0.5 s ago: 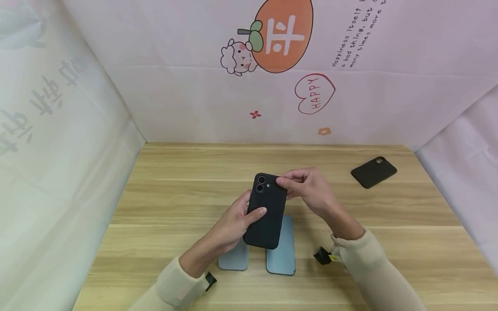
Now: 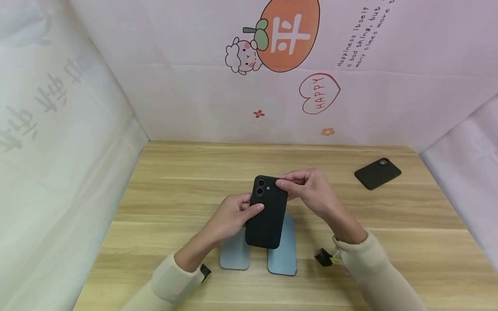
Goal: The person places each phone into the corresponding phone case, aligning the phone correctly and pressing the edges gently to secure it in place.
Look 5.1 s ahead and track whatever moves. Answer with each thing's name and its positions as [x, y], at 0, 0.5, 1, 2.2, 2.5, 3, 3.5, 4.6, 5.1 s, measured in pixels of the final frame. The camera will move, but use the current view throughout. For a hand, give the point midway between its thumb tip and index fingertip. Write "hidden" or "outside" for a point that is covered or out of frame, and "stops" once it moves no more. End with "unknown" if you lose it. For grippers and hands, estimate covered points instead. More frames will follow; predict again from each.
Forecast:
phone in black case: [266, 213] [261, 200] [255, 191] [262, 212] [257, 198] [260, 201] [261, 202] [254, 192] [255, 196]
left hand: [270, 205] [265, 196] [257, 186] [260, 197] [251, 186] [254, 193] [251, 193] [245, 185] [247, 187]
right hand: [282, 183] [278, 190] [271, 205] [283, 217] [283, 200] [288, 197] [289, 194] [281, 212] [282, 205]

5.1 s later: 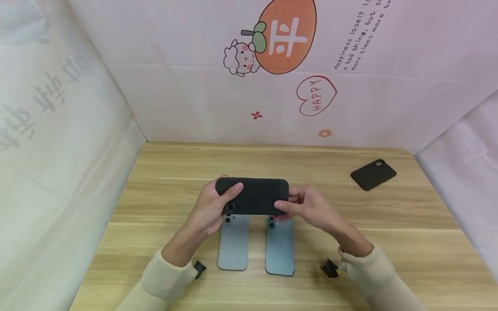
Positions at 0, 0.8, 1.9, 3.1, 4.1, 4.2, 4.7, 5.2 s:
phone in black case: [253, 196] [259, 202] [242, 178] [236, 181] stops
left hand: [245, 187] [256, 187] [242, 173] [237, 182] [238, 180] [237, 178] [262, 189] [287, 218]
right hand: [279, 205] [274, 198] [259, 181] [251, 183] [252, 184] [254, 183] [284, 169] [339, 163]

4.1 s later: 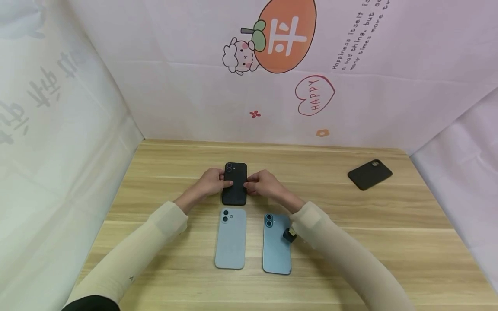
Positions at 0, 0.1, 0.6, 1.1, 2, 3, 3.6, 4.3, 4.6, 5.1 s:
teal blue phone: [277, 244] [277, 244] [277, 244] [277, 244] [285, 241] [291, 235] [291, 241] [290, 233] [284, 224] [267, 207]
black phone case: [370, 175] [370, 175] [370, 175] [370, 175] [363, 172] [358, 171] [357, 171] [353, 172] [352, 172] [333, 168]
left hand: [235, 179] [235, 177] [260, 188] [285, 217] [293, 240] [284, 240] [283, 244] [290, 239] [288, 222] [271, 200]
right hand: [250, 183] [252, 182] [282, 169] [336, 163] [376, 170] [363, 175] [363, 173] [360, 171] [357, 169] [336, 162]

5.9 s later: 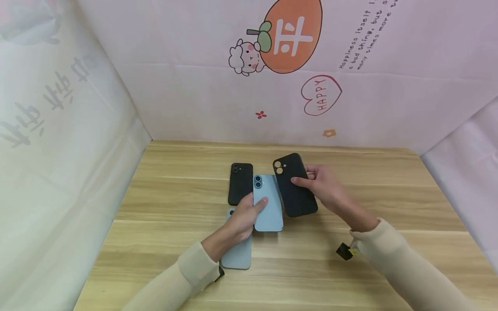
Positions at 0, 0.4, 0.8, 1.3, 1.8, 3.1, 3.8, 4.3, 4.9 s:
teal blue phone: [268, 204] [264, 210] [273, 229] [273, 228] [273, 202] [279, 210] [278, 209] [280, 208] [275, 205]
black phone case: [295, 185] [283, 191] [274, 196] [273, 198] [273, 202] [279, 210] [278, 209] [280, 208] [275, 205]
left hand: [271, 193] [272, 189] [275, 188] [275, 189] [277, 193] [285, 202] [284, 201] [286, 201] [277, 197]
right hand: [298, 179] [286, 184] [277, 188] [280, 190] [298, 177] [288, 181] [293, 183] [296, 183] [292, 184]

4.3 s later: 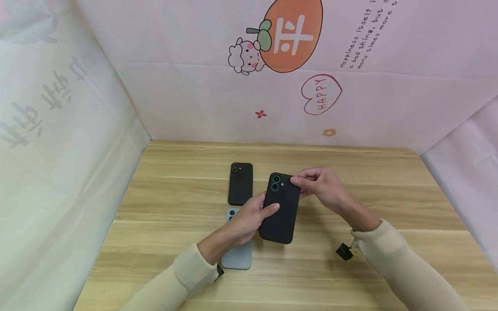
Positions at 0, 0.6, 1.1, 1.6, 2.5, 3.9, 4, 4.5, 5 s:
teal blue phone: [280, 208] [275, 205] [266, 191] [268, 192] [270, 200] [269, 189] [267, 187] stops
black phone case: [280, 208] [275, 205] [266, 191] [268, 192] [270, 200] [269, 189] [267, 187] stops
left hand: [286, 201] [277, 197] [266, 187] [267, 185] [263, 183] [258, 179] stops
right hand: [296, 183] [292, 184] [282, 205] [283, 209] [292, 197] [297, 187] [295, 189] [289, 197] [292, 198]

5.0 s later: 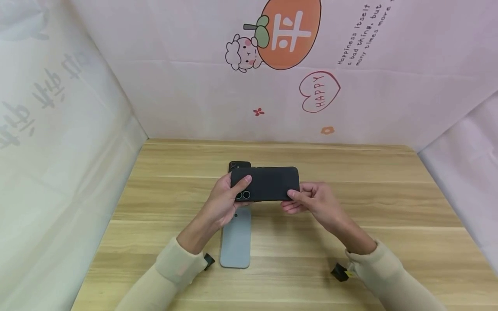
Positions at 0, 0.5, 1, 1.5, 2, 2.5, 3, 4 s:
teal blue phone: [265, 184] [267, 183] [270, 174] [270, 182] [280, 215] [278, 218] stops
black phone case: [265, 184] [267, 183] [270, 174] [270, 182] [280, 215] [278, 218] stops
left hand: [255, 174] [256, 172] [268, 178] [268, 184] [278, 215] [276, 212] [272, 209] [268, 211]
right hand: [290, 196] [291, 194] [292, 189] [292, 189] [291, 208] stops

